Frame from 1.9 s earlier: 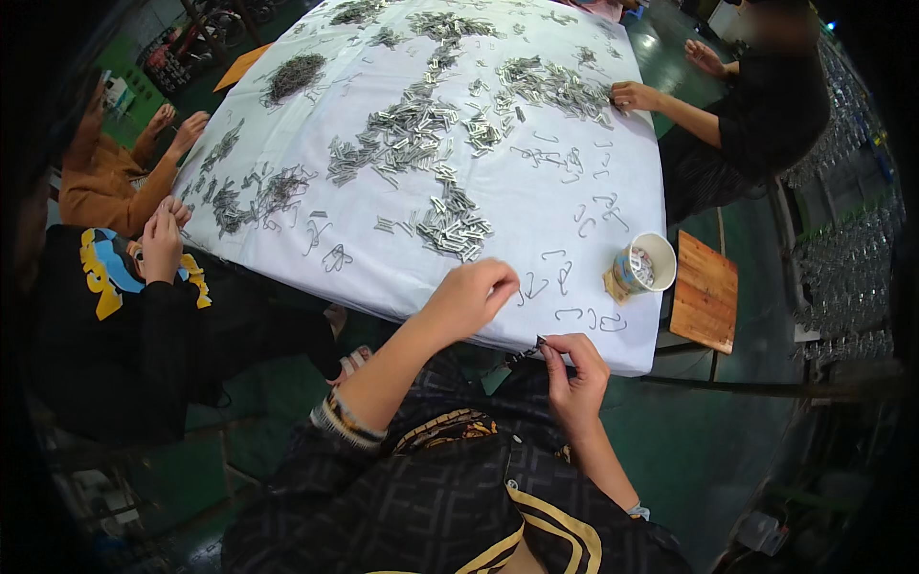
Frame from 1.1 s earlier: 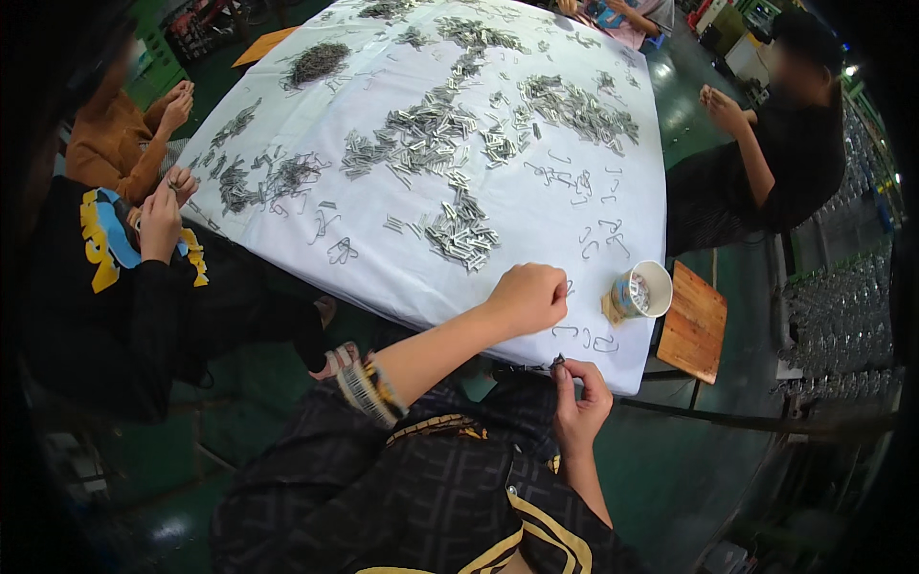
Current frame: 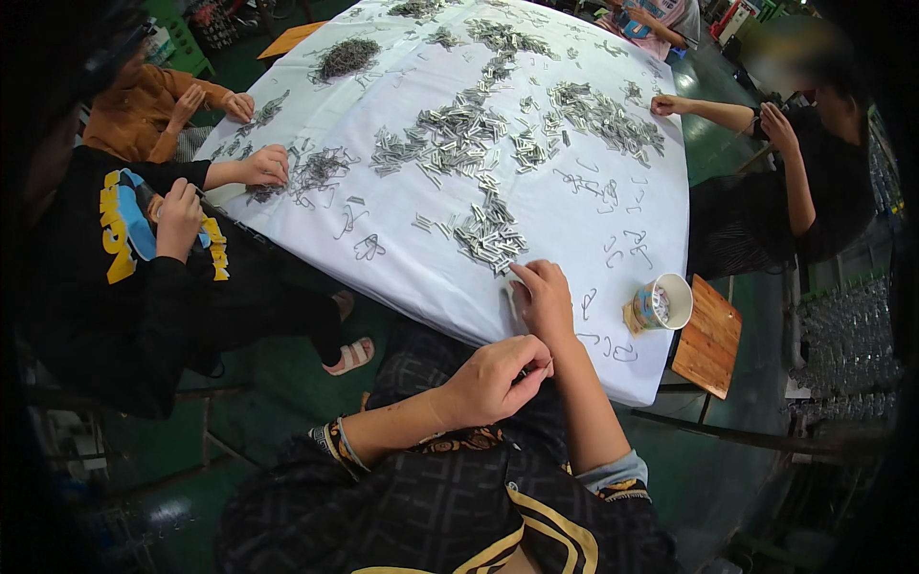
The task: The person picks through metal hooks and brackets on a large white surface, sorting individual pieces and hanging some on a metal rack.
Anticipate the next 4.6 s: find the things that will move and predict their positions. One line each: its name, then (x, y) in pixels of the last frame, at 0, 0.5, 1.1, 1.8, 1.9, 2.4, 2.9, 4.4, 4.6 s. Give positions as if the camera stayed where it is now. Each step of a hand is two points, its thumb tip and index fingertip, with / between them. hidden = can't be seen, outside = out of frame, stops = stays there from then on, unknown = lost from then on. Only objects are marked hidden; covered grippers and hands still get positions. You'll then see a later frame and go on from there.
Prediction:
long chain of metal hooks and brackets: hidden hidden (530, 343) (528, 375) (528, 374) (532, 371) (553, 360) hidden hidden
small flat metal bracket: hidden (517, 277) (549, 327) hidden hidden hidden hidden hidden hidden
left hand: (538, 372)/(545, 365) (522, 351)/(525, 345) (533, 351)/(532, 342) (538, 319)/(542, 313) (547, 310)/(551, 305) (542, 291)/(540, 288) (547, 368)/(547, 359) unknown
right hand: (517, 285)/(516, 272) (526, 276)/(528, 271) (550, 336)/(549, 329) (560, 377)/(564, 371) (558, 381)/(561, 375) (562, 380)/(566, 376) (556, 375)/(559, 370) (510, 333)/(506, 280) (517, 324)/(512, 274)

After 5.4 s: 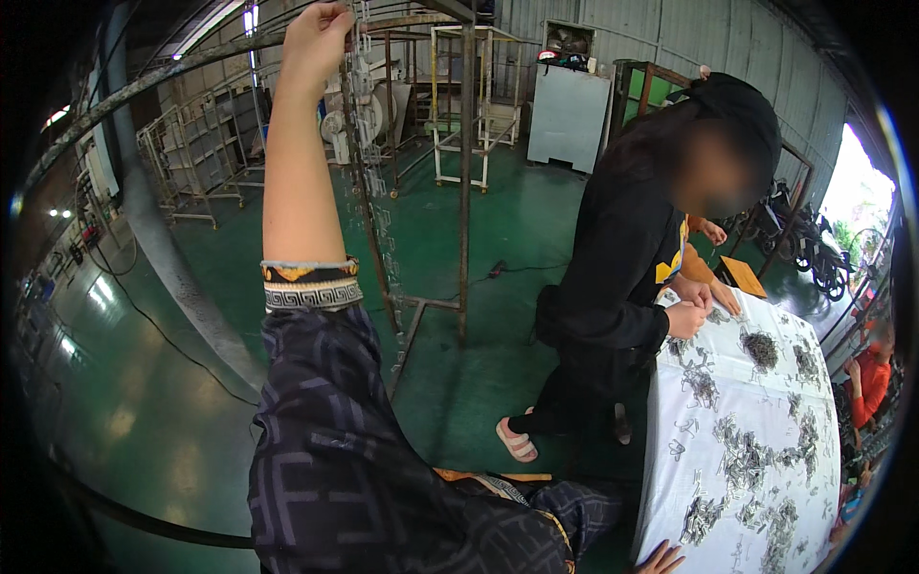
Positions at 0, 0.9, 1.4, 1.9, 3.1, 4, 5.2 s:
long chain of metal hooks and brackets: (373, 201) (351, 164) (353, 184) (353, 184) hidden hidden hidden
left hand: (339, 15)/(338, 13) (314, 0)/(309, 1) outside/(318, 3) outside (668, 563)/(692, 552) outside (680, 556)/(679, 555)
right hand: (631, 566)/(665, 541) (632, 568)/(665, 545) (634, 567)/(665, 549) outside/(665, 553) (725, 536)/(774, 506) outside (667, 572)/(662, 570)

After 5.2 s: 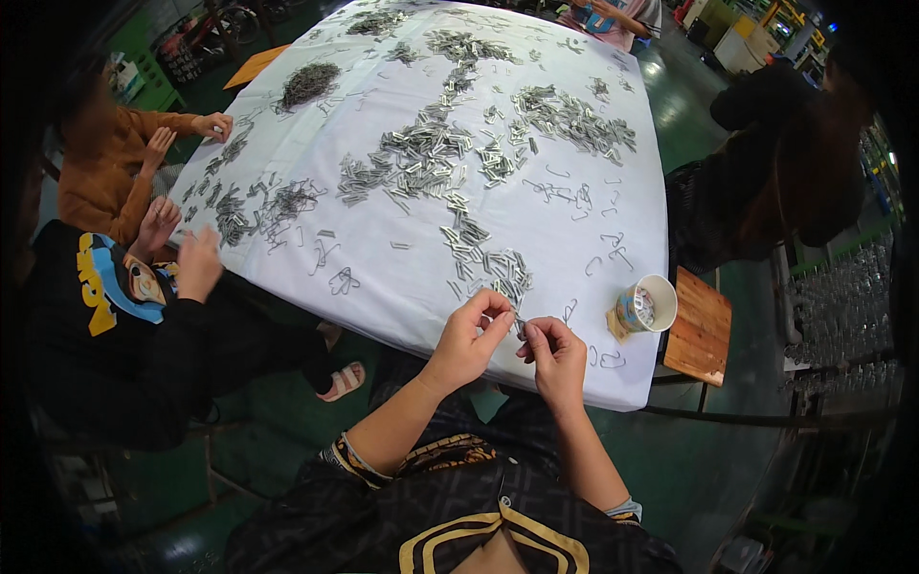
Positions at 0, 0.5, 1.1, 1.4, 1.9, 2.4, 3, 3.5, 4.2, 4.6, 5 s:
short chain of metal hooks and brackets: (520, 327) (511, 327) (486, 332) (482, 327) (487, 336) (536, 321) (596, 329) (601, 325) (558, 326) (533, 320) (495, 312)
left hand: (509, 316)/(509, 313) (503, 315)/(505, 314) (478, 315)/(478, 315) (476, 311)/(476, 311) (484, 322)/(482, 320) (525, 327)/(523, 320) (557, 280)/(557, 279) (551, 274)/(551, 272) (553, 319)/(551, 314) (527, 308)/(528, 301) (494, 300)/(494, 296)
right hand: (528, 327)/(523, 329) (518, 332)/(515, 335) (571, 243)/(596, 234) (534, 296)/(545, 284) (532, 285)/(540, 289) (543, 319)/(543, 313) (601, 333)/(601, 331) (607, 331)/(601, 328) (560, 335)/(556, 331) (559, 322)/(558, 315) (524, 299)/(531, 296)

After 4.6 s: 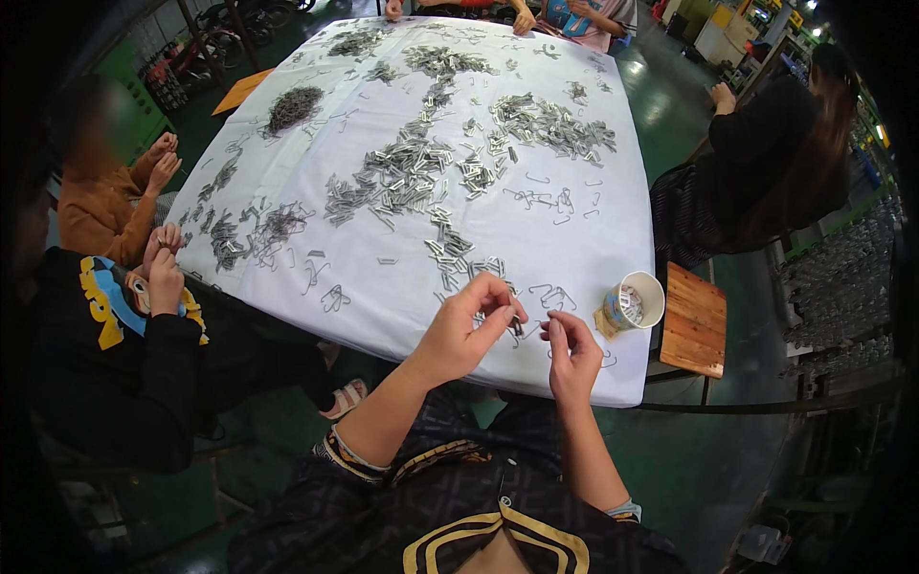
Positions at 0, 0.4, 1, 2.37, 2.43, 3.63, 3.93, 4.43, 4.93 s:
short chain of metal hooks and brackets: (515, 324) (477, 318) (533, 316) (584, 329) (583, 328) (493, 311) (460, 315) (478, 355) (535, 362)
small flat metal bracket: hidden (510, 304) (542, 302) hidden hidden hidden hidden hidden hidden
small flat metal bracket: hidden hidden hidden hidden hidden hidden (509, 300) (532, 334) (546, 346)
left hand: (509, 312)/(509, 306) (475, 307)/(475, 302) (526, 327)/(523, 320) (539, 292)/(536, 290) (541, 292)/(538, 289) (485, 300)/(488, 291) (451, 311)/(452, 299) (471, 350)/(471, 339) (523, 381)/(524, 375)
right hand: (546, 325)/(544, 319) (512, 306)/(518, 302) (540, 310)/(542, 302) (592, 333)/(594, 324) (589, 333)/(592, 323) (534, 313)/(537, 310) (505, 307)/(513, 300) (531, 322)/(536, 315) (546, 355)/(542, 346)

